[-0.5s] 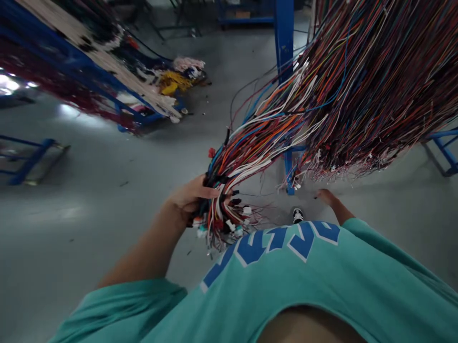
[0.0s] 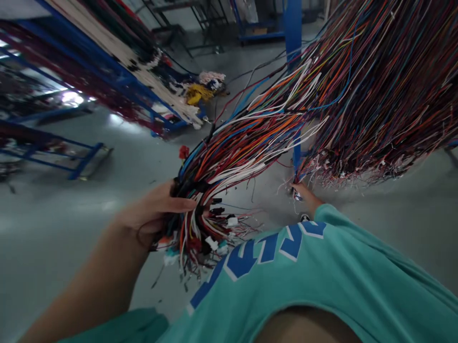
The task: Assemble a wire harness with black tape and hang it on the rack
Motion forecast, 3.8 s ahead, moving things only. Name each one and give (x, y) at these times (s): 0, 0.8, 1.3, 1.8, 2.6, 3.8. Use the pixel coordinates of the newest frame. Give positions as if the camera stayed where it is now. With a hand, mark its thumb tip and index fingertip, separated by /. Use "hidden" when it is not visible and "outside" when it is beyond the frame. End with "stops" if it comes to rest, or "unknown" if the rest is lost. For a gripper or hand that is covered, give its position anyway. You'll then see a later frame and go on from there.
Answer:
bundle of multicolored wire harnesses: (211, 170) (241, 173) (262, 184) (257, 185) (256, 204) (266, 192)
thin red and black wire harness: (316, 179) (336, 185) hidden hidden hidden hidden
left hand: (205, 205)/(212, 193) (242, 203)/(240, 192) (258, 228)/(269, 196) (244, 214)/(263, 199) (248, 234)/(253, 220) (241, 221)/(243, 207)

